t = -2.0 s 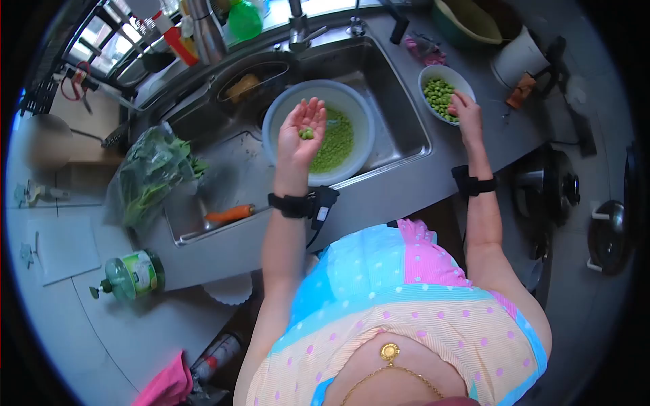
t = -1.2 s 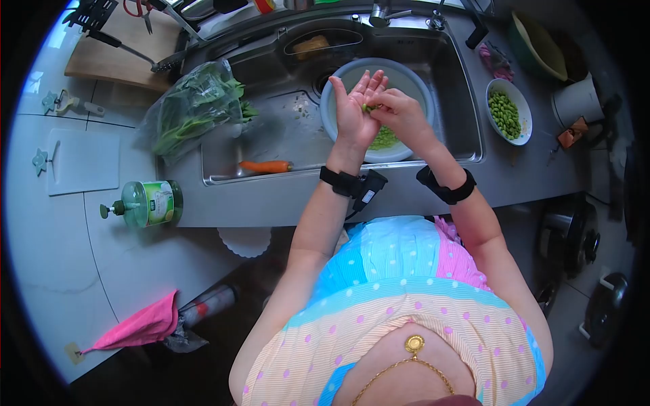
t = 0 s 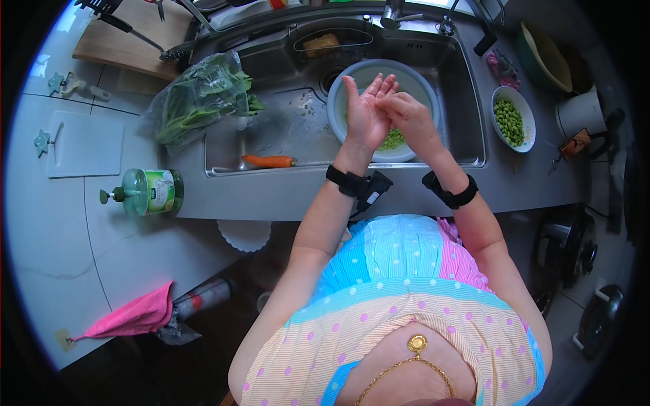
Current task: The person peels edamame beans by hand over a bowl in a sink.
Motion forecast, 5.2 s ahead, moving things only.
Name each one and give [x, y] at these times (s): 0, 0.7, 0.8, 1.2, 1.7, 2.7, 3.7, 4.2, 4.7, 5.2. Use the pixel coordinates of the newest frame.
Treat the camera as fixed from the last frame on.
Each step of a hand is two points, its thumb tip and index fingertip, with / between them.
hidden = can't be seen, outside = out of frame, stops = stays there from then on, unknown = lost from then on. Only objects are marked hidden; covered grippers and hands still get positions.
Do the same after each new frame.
left hand: [341, 79]/[383, 75] [347, 76]/[387, 75] [348, 76]/[387, 75] [356, 87]/[362, 88] [346, 64]/[369, 71] [298, 95]/[298, 91] [381, 119]/[382, 106] [378, 132]/[376, 128] [383, 92]/[387, 89] [371, 77]/[379, 78]
right hand: [386, 111]/[383, 105] [422, 85]/[402, 87] [424, 84]/[403, 86] [492, 100]/[488, 93] [507, 102]/[511, 91] [417, 99]/[417, 94] [399, 107]/[396, 99] [394, 124]/[392, 126] [394, 98]/[392, 94] [403, 100]/[402, 91]

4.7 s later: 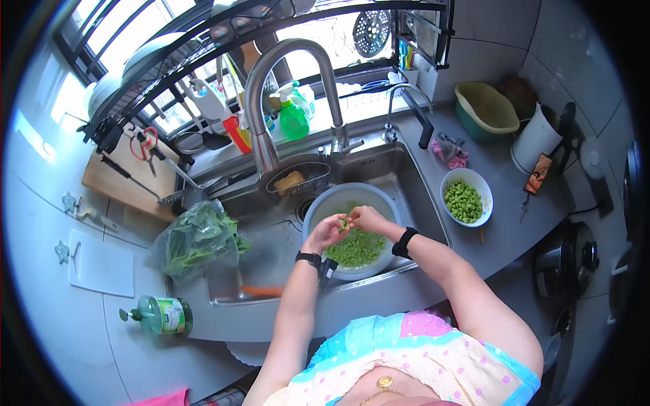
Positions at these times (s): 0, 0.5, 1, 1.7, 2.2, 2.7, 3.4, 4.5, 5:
handful of green edamame beans: [344, 224] [335, 227] [337, 231] [333, 231] [336, 237] [341, 247] [331, 239] [339, 246] [339, 247]
left hand: [341, 221]/[345, 217] [327, 213]/[334, 213] [319, 219]/[333, 214] [319, 220]/[332, 215] [329, 226]/[335, 221] [341, 227]/[344, 225] [318, 228]/[329, 222] [331, 232]/[337, 233] [340, 230]/[341, 226]
right hand: [354, 222]/[352, 218] [357, 227]/[356, 218] [347, 224]/[343, 217] [341, 233]/[340, 228] [354, 225]/[348, 220] [350, 227]/[344, 226] [338, 236]/[335, 227] [341, 238]/[337, 234] [347, 229]/[343, 228]

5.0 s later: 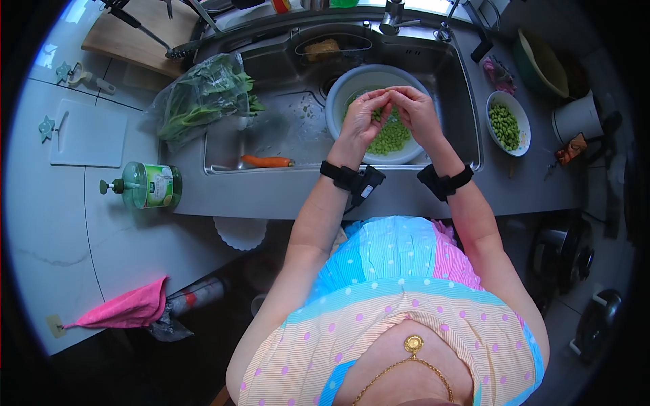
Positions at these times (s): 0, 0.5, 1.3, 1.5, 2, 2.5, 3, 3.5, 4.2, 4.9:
left hand: [384, 94]/[385, 91] [360, 87]/[373, 83] [364, 96]/[382, 88] [366, 97]/[381, 89] [387, 96]/[385, 90] [388, 96]/[390, 93] [370, 83]/[386, 82] [378, 91]/[389, 89] [375, 90]/[380, 87] [368, 90]/[382, 89]
right hand: [395, 93]/[389, 92] [409, 88]/[400, 93] [377, 111]/[379, 107] [384, 100]/[383, 99] [403, 89]/[399, 92] [401, 93]/[396, 95] [416, 95]/[410, 96] [398, 104]/[395, 97] [419, 89]/[410, 89] [390, 104]/[385, 102]

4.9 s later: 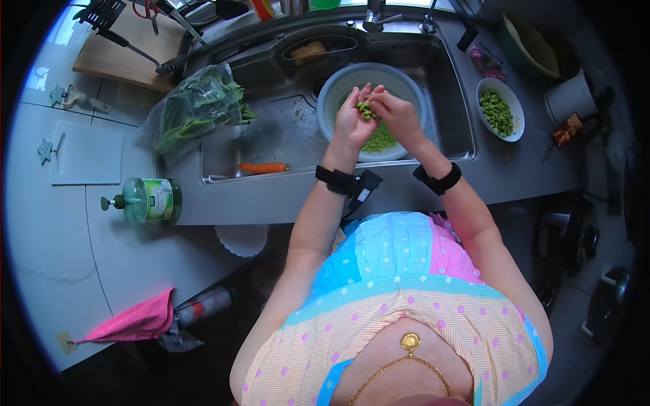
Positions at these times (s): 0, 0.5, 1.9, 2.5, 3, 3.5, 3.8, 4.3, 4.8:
left hand: [355, 89]/[369, 87] [377, 94]/[379, 90] [376, 96]/[376, 90] [387, 94]/[390, 92] [364, 88]/[381, 90] [367, 86]/[380, 86] [380, 96]/[384, 93] stops
right hand: [378, 101]/[372, 99] [387, 93]/[381, 94] [390, 101]/[385, 98] [417, 90]/[410, 95] [407, 97]/[401, 104] [379, 114]/[380, 114] [397, 99]/[395, 98] stops

